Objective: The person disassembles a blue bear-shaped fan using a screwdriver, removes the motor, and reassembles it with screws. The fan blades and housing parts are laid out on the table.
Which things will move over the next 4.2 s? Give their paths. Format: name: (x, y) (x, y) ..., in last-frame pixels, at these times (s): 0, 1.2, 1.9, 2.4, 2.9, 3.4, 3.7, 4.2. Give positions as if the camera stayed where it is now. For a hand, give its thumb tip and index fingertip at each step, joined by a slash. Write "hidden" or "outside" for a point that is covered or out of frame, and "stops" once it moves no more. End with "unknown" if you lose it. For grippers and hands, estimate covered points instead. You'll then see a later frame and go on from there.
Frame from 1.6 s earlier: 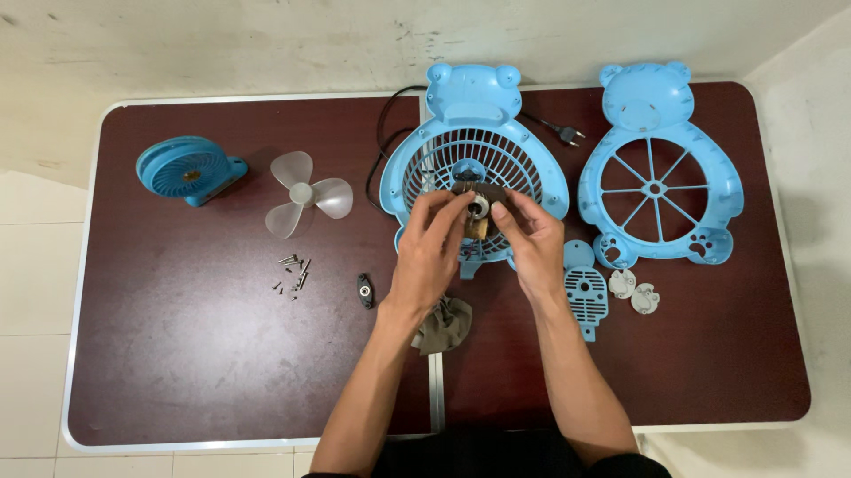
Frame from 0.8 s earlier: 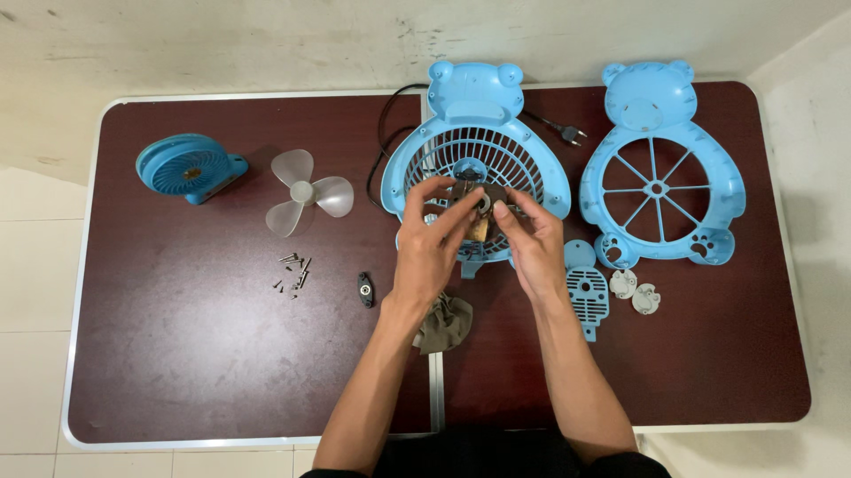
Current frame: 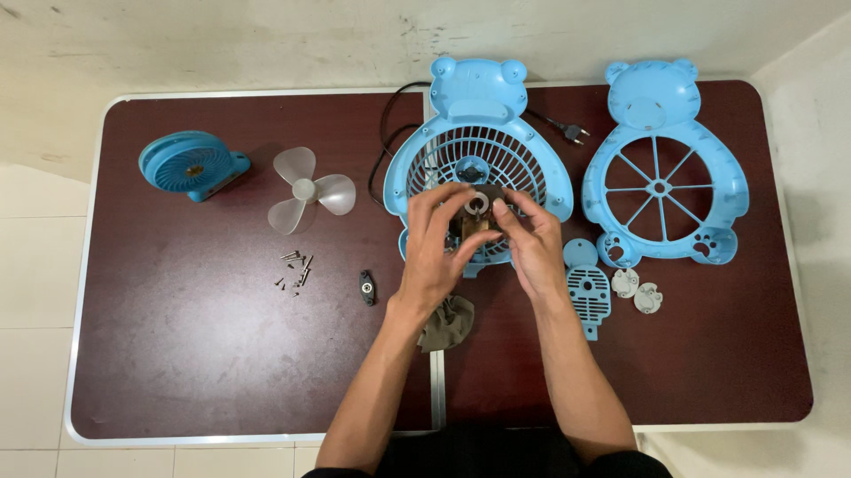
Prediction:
black motor bearing bracket: (367, 287) (367, 287) (367, 287) (367, 287) (360, 290) (359, 284) (351, 261) (446, 223)
left hand: (486, 231)/(471, 202) (466, 208)/(456, 181) (467, 211)/(454, 187) (355, 253)/(350, 244) (371, 288)/(347, 269) (366, 287)/(351, 273) (366, 264)/(348, 240) (443, 237)/(436, 212)

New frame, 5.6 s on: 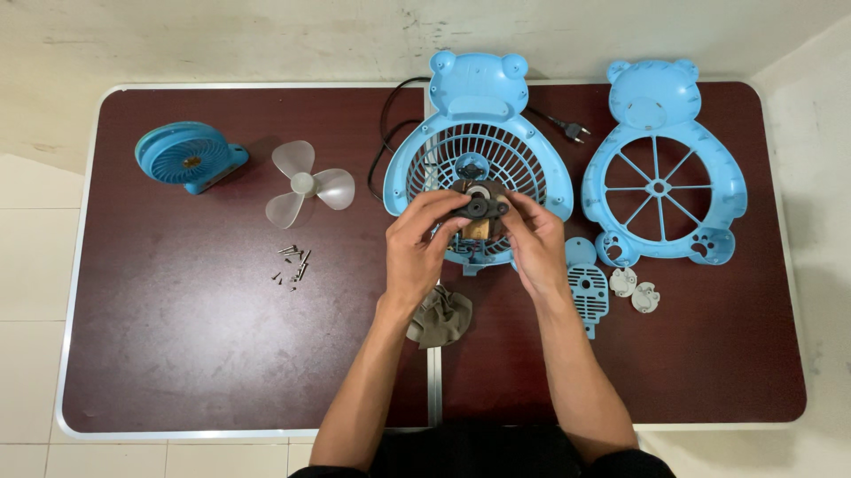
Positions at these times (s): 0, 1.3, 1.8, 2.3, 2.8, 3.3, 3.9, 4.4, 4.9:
black motor bearing bracket: (479, 207) (438, 189) (449, 198) (453, 198) (460, 202) (462, 200) (463, 194) (483, 206) (484, 210)
left hand: (466, 219)/(467, 196) (429, 199)/(441, 204) (443, 207)/(447, 196) (447, 208)/(455, 192) (453, 211)/(457, 195) (456, 209)/(462, 202) (453, 202)/(457, 184) (473, 218)/(473, 194) (472, 220)/(471, 197)

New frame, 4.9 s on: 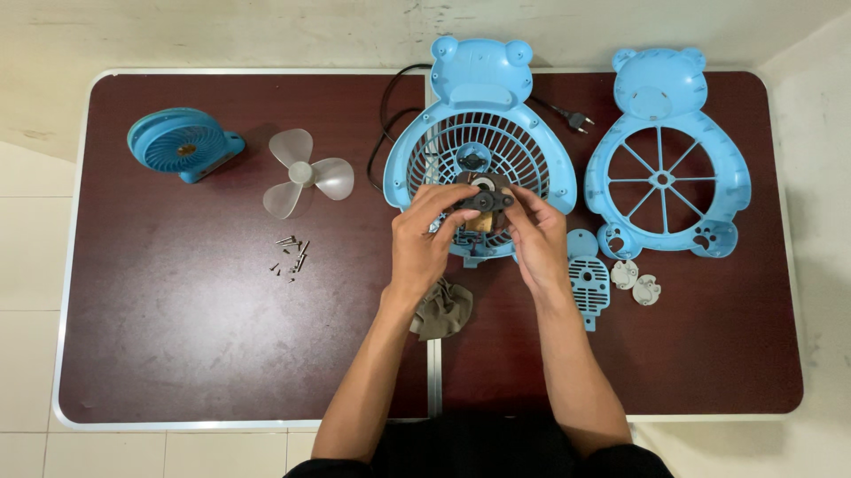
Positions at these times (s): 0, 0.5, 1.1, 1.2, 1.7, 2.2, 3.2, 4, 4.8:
left hand: (474, 211)/(473, 187) (476, 209)/(477, 187) (478, 211)/(476, 188) (477, 213)/(478, 189) (475, 212)/(474, 189) (465, 199)/(462, 163) (467, 199)/(464, 170) stops

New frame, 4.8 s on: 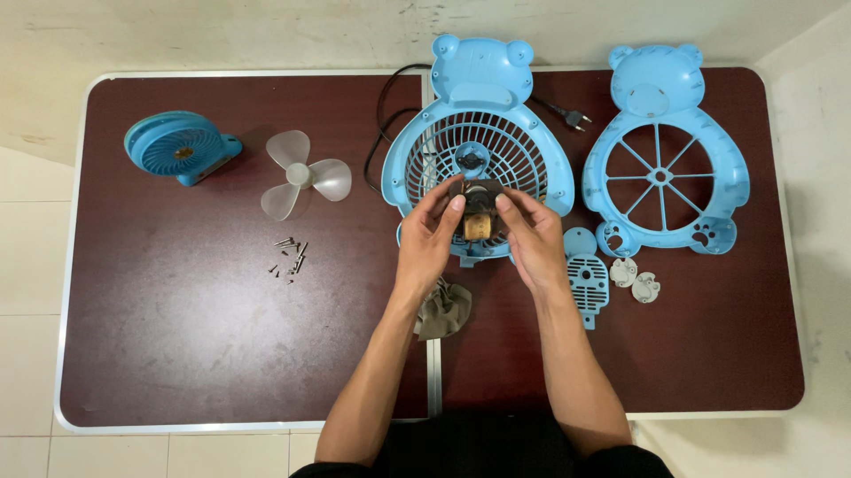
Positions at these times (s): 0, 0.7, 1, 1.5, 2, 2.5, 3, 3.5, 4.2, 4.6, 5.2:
fan motor with copper coil: (477, 210) (478, 211) (481, 210) (484, 209) (487, 209) (486, 205) (480, 203) (471, 196) (475, 198) stops
black motor bearing bracket: (479, 200) (480, 205) (479, 208) (482, 218) (487, 200) (486, 192) (480, 191) (471, 183) stops
left hand: (461, 198)/(463, 175) (463, 203)/(464, 179) (463, 205)/(466, 180) (472, 216)/(472, 183) (469, 195)/(472, 176) (473, 191)/(473, 177) (467, 190)/(465, 175) (453, 181)/(453, 166) (462, 186)/(460, 172) (459, 184)/(458, 170) (431, 203)/(428, 185)
right hand: (503, 201)/(492, 189) (497, 207)/(495, 188) (492, 212)/(498, 186) (489, 220)/(497, 188) (509, 195)/(500, 190) (501, 189)/(494, 188) (501, 189)/(488, 187) (490, 222)/(489, 185) (488, 186)/(478, 175) (484, 188)/(475, 183) (493, 184)/(482, 175)

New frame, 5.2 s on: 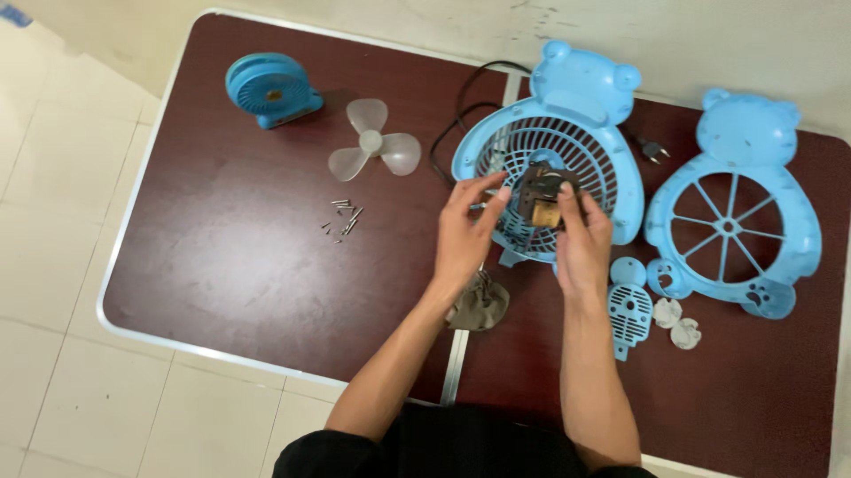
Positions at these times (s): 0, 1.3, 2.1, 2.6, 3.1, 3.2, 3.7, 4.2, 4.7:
left hand: (505, 195)/(505, 177) (346, 212)/(343, 203) (340, 195)/(343, 192) (343, 200)/(340, 191) (357, 203)/(353, 193) (357, 203)/(353, 195) (349, 204)/(352, 196) (360, 226)/(354, 219) (357, 219)/(354, 213)

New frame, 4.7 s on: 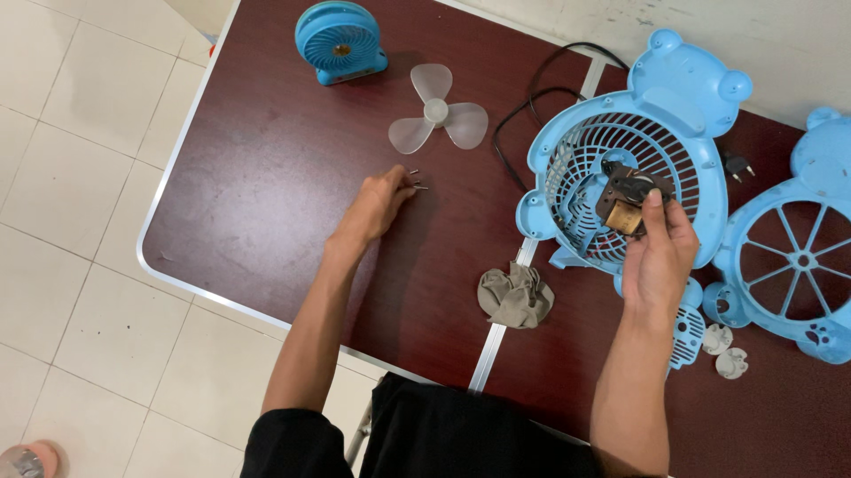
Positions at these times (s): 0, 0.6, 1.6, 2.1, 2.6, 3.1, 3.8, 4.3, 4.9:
fan motor with copper coil: (632, 202) (629, 204) (623, 199) (616, 200) (610, 203) (612, 202) stops
black motor bearing bracket: (637, 189) (634, 191) (626, 188) (617, 192) (613, 192) (613, 193) (617, 194) stops
long metal screw: (418, 187) (423, 188) (536, 187) (589, 183) (602, 184) (599, 189) (607, 194) (597, 194) hidden
left hand: (410, 190)/(406, 183) (416, 189)/(414, 182) (544, 193)/(545, 182) (598, 191)/(598, 175) (607, 192)/(605, 179) (596, 192)/(606, 180) (603, 198)/(608, 187) (587, 184)/(589, 174) (590, 172)/(590, 145)
right hand: (655, 196)/(646, 186) (653, 198)/(644, 186) (645, 197)/(637, 185) (639, 198)/(629, 187) (627, 199)/(621, 186) (635, 200)/(625, 186) (636, 202)/(631, 188) (645, 200)/(633, 185) (646, 201)/(634, 187)

